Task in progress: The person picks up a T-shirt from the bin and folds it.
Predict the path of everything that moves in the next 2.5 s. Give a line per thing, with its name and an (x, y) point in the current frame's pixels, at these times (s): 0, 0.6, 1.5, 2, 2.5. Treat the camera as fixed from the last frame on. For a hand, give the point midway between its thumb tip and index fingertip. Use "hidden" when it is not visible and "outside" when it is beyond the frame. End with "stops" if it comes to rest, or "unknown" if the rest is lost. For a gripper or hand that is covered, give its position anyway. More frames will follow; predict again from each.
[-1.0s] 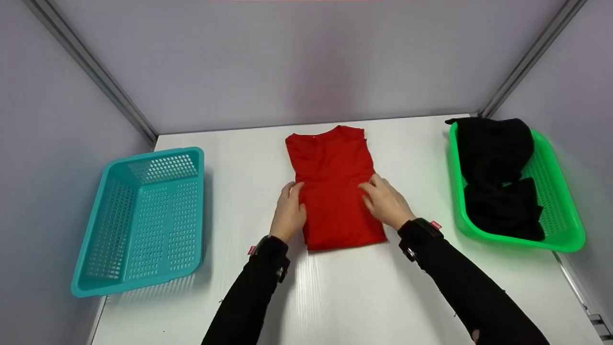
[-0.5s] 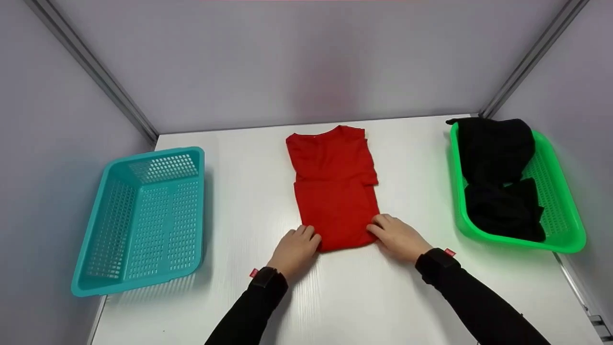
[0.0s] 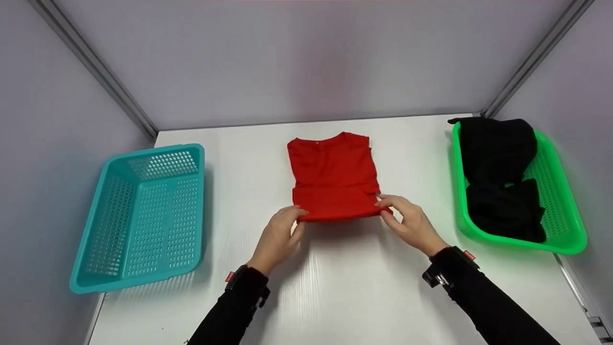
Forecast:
red T-shirt: (334, 179) (341, 227) (337, 233) (337, 232) (333, 220)
left hand: (304, 220) (297, 210) (294, 212) (291, 230) (290, 225)
right hand: (378, 212) (376, 205) (366, 206) (373, 222) (370, 220)

